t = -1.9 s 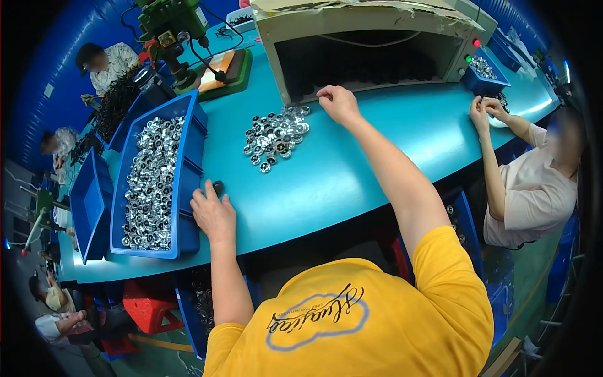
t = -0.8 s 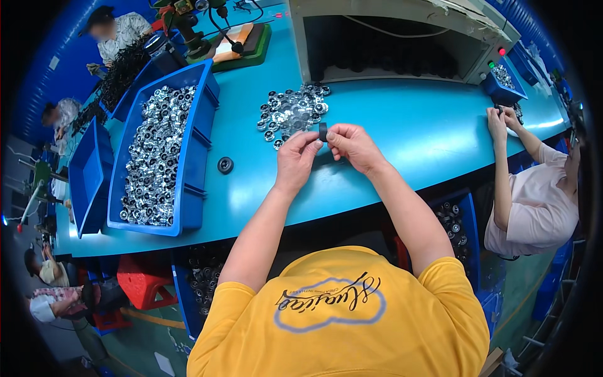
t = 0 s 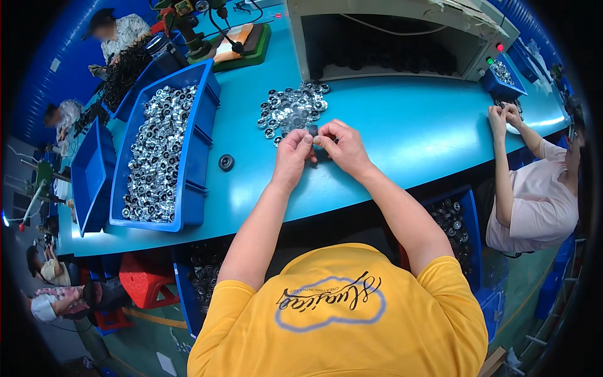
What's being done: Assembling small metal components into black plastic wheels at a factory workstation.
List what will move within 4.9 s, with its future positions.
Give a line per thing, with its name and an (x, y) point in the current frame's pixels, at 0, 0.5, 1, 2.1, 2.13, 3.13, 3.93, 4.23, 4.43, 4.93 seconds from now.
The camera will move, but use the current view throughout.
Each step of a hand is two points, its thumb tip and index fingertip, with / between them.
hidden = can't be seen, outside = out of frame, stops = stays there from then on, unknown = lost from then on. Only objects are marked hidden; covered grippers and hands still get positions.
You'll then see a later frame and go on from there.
black plastic wheel: (313, 133) (287, 127) (298, 129) (310, 132) (310, 132) (317, 136) (320, 139) (322, 145) stops
silver metal hub: hidden hidden (306, 133) (312, 137) (312, 137) hidden (321, 141) stops
left hand: (309, 136)/(314, 138) (273, 127)/(288, 129) (289, 129)/(302, 131) (312, 138)/(314, 130) (312, 138)/(313, 130) (311, 141)/(313, 125) (324, 152)/(323, 127) (318, 154)/(324, 130) stops
right hand: (316, 139)/(319, 139) (308, 121)/(306, 107) (308, 139)/(310, 128) (315, 143)/(314, 128) (316, 143)/(315, 129) (316, 141)/(321, 138) (323, 137)/(325, 134) (322, 141)/(325, 137) (327, 140)/(325, 138) (326, 145)/(327, 140)

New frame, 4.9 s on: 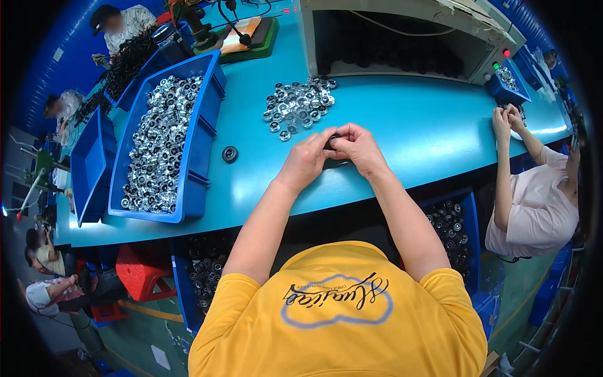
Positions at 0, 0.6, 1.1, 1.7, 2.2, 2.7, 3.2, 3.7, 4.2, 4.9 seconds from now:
black plastic wheel: (332, 141) (327, 134) (275, 119) hidden hidden (227, 167) stops
silver metal hub: (330, 136) (327, 133) hidden hidden hidden (227, 167) stops
black plastic wheel: hidden hidden hidden hidden (330, 61) (330, 87) (303, 132) (301, 135) (302, 136) (302, 141)
left hand: (328, 150)/(334, 127) (328, 147)/(330, 121) (287, 130)/(276, 111) (235, 145)/(225, 132) (229, 152)/(218, 137) (269, 136)/(266, 122) (304, 144)/(303, 142) (298, 142)/(300, 141) stops
right hand: (333, 140)/(333, 136) (338, 132)/(332, 130) (342, 132)/(337, 131) (333, 132)/(330, 129) (329, 67)/(330, 60) (327, 98)/(333, 98) (306, 136)/(309, 139) (303, 143)/(309, 143) (305, 145)/(311, 144) (305, 150)/(307, 145)

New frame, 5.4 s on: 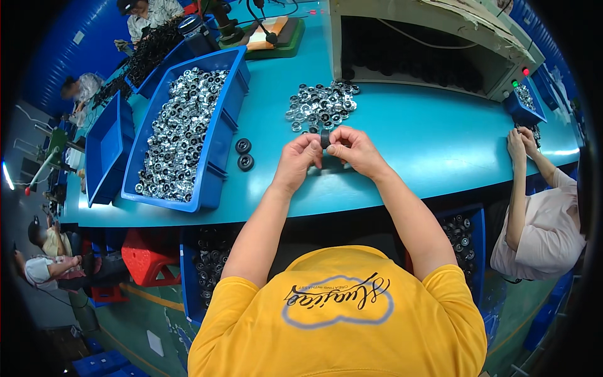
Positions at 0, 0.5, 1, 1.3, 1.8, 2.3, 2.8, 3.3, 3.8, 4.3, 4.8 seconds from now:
black plastic wheel: (325, 139) (322, 140) (311, 137) (317, 139) (318, 138) (321, 142) (323, 140) (324, 143) (327, 141) (334, 145) (333, 151)
silver metal hub: hidden hidden (361, 106) (326, 137) (329, 137) (325, 142) (323, 143) hidden hidden hidden hidden
left hand: (323, 146)/(323, 146) (317, 142)/(319, 145) (301, 134)/(308, 136) (311, 139)/(315, 137) (310, 139)/(315, 138) (310, 139)/(317, 139) (322, 145)/(324, 136) (324, 146)/(325, 138) (327, 150)/(326, 133) (329, 157)/(331, 133) (336, 161)/(333, 137)
right hand: (326, 149)/(331, 148) (327, 147)/(329, 145) (351, 114)/(353, 102) (329, 143)/(328, 131) (328, 147)/(328, 130) (324, 154)/(331, 143) (327, 152)/(332, 140) (328, 148)/(333, 140) (331, 144)/(332, 140) stops

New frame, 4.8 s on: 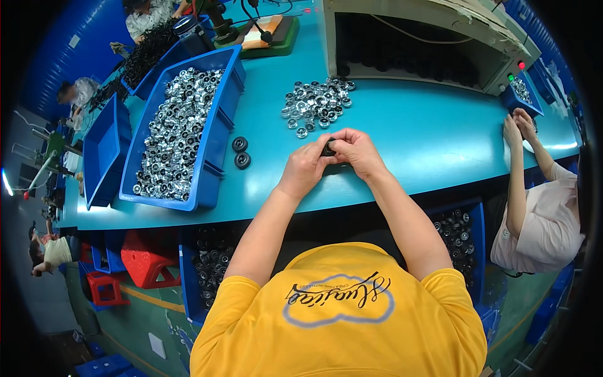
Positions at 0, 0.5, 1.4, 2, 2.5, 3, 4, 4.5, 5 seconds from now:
black plastic wheel: (329, 147) (328, 144) (322, 141) (320, 144) (315, 137) (321, 148) (241, 136) stops
silver metal hub: hidden hidden (322, 141) (319, 144) (315, 137) (321, 148) (241, 136) stops
left hand: (333, 157)/(329, 133) (335, 157)/(331, 132) (333, 153)/(326, 131) (335, 157)/(322, 135) (326, 149)/(315, 129) (328, 158)/(320, 137) (283, 133)/(280, 123) (338, 133)/(337, 124) (337, 140)/(338, 128)
right hand: (331, 142)/(330, 140) (330, 141)/(329, 138) (337, 137)/(331, 134) (334, 145)/(330, 139) (334, 139)/(330, 134) (332, 142)/(327, 137) (359, 108)/(360, 101) (346, 125)/(344, 127) (384, 74)/(384, 68)

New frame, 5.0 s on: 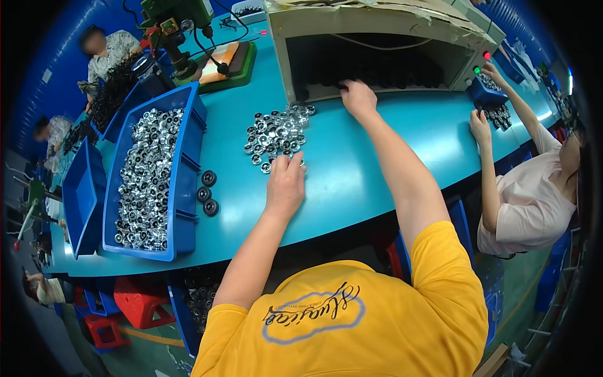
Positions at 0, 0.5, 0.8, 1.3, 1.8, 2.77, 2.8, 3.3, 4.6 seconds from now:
black plastic wheel: (343, 87) (340, 99) (301, 153) (297, 160) (295, 163) (302, 167) (300, 167) (297, 163) (289, 162)
left hand: (303, 170)/(302, 158) (300, 168)/(299, 157) (299, 167)/(295, 157) (300, 170)/(297, 170) (294, 170)/(296, 172) (299, 169)/(303, 164) (297, 168)/(300, 163) (293, 168)/(296, 167) (285, 163)/(293, 163)
right hand: (344, 91)/(343, 84) (327, 110)/(334, 106) (301, 161)/(304, 162) (300, 164)/(300, 167) (298, 168)/(302, 172) (309, 158)/(303, 165) (308, 160)/(303, 164) (302, 176)/(303, 171) (301, 171)/(300, 156)

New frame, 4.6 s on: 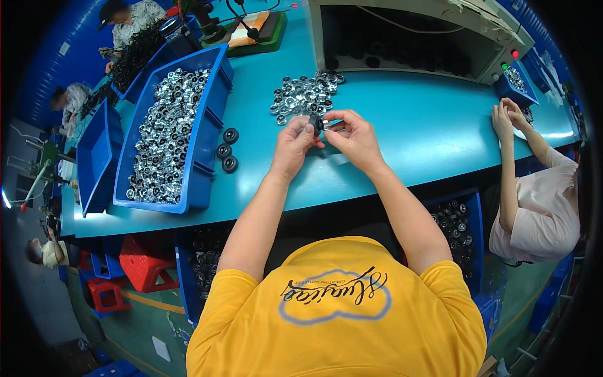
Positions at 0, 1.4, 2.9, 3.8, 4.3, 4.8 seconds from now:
left hand: (310, 125)/(318, 126) (324, 137)/(326, 123) (323, 135)/(321, 119) (323, 134)/(321, 121) (323, 133)/(322, 121) (324, 138)/(323, 117)

